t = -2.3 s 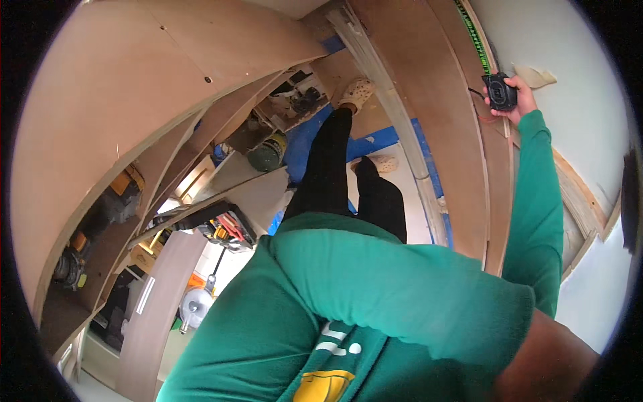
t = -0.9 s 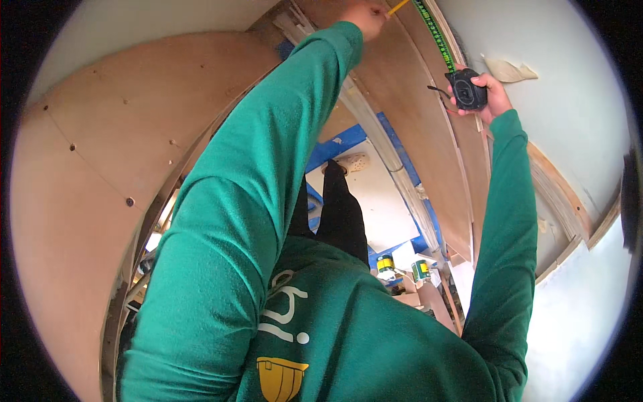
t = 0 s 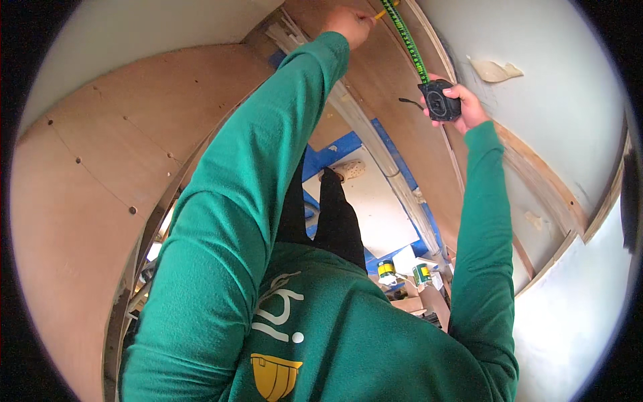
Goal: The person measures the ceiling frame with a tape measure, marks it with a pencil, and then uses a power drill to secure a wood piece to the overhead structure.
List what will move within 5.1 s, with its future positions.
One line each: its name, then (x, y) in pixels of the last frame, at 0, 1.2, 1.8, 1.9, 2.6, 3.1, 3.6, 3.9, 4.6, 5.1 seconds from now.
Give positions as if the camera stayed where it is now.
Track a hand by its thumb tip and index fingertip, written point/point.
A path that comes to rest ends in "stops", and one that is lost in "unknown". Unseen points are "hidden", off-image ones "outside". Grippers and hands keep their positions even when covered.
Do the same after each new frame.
black tape measure with green blade: (441, 100) (437, 101) (431, 105) (429, 107) (408, 197) (411, 281) (416, 289) (409, 292) (336, 303) (351, 299)
yellow pencil: (384, 12) (375, 10) (354, 9) (338, 9) (245, 91) (249, 142) (276, 248) (266, 273) (325, 291) (308, 272)
left hand: (372, 20)/(369, 21) (365, 16)/(361, 15) (348, 12)/(347, 15) (332, 18)/(335, 22) (253, 80)/(258, 90) (288, 150)/(280, 148) (302, 249)/(301, 241) (296, 274)/(293, 259) (325, 303)/(314, 284) (299, 286)/(305, 265)
right hand: (448, 90)/(427, 78) (441, 91)/(423, 78) (426, 87)/(415, 84) (423, 89)/(410, 82) (400, 197)/(389, 172) (404, 275)/(396, 254) (407, 278)/(400, 261) (398, 271)/(394, 256) (331, 301)/(325, 285) (358, 303)/(348, 280)

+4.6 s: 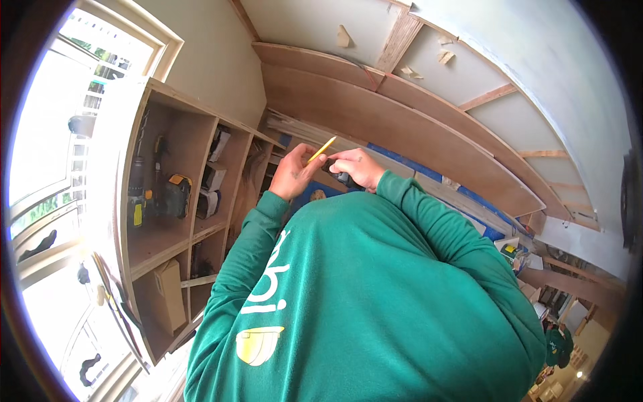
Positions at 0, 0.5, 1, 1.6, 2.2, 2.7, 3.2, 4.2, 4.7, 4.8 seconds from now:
black tape measure with green blade: (347, 178) (364, 181) (345, 191) (328, 195) (330, 193) (286, 202) (277, 219) stops
yellow pencil: (320, 152) (313, 162) (322, 169) (319, 174) (344, 169) (387, 161) (384, 155) (378, 159) (370, 162) (374, 163)
left hand: (323, 157)/(315, 158) (312, 175)/(313, 165) (316, 166)/(330, 174) (318, 168)/(338, 174) (343, 176)/(347, 186) (297, 187)/(297, 191) (282, 221)/(280, 222) (275, 227)/(272, 225) stops
right hand: (334, 167)/(330, 167) (359, 164)/(352, 168) (338, 190)/(344, 173) (331, 182)/(337, 178) (351, 167)/(342, 167) (387, 162)/(384, 154) (382, 159)/(382, 149) (374, 168)/(374, 156) (370, 171)/(380, 151) (372, 171)/(381, 154)

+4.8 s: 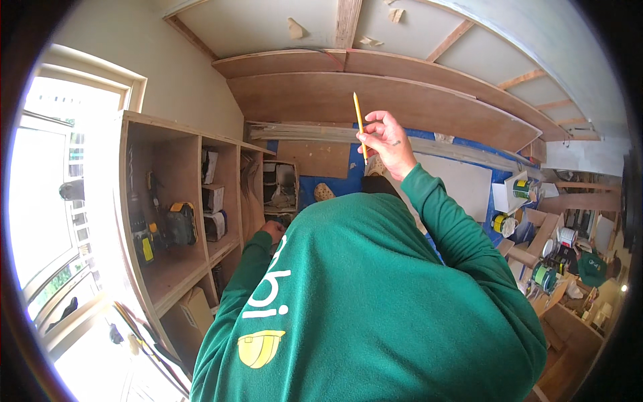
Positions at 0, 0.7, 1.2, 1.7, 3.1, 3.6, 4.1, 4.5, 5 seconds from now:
black tape measure with green blade: (282, 223) (281, 223) (280, 224) (285, 225) hidden (288, 218) (251, 189) (117, 229) (49, 300)
yellow pencil: (361, 128) (386, 120) (399, 127) (548, 359) hidden hidden hidden hidden hidden
left hand: (283, 231)/(281, 231) (276, 231)/(277, 229) (282, 229)/(279, 228) (292, 233)/(287, 231) (293, 235)/(288, 234) (294, 219)/(292, 218) (261, 182)/(260, 180) (97, 228)/(93, 208) unknown
right hand: (362, 135)/(364, 118) (398, 126)/(388, 115) (407, 142)/(398, 119) (524, 359)/(572, 363) unknown

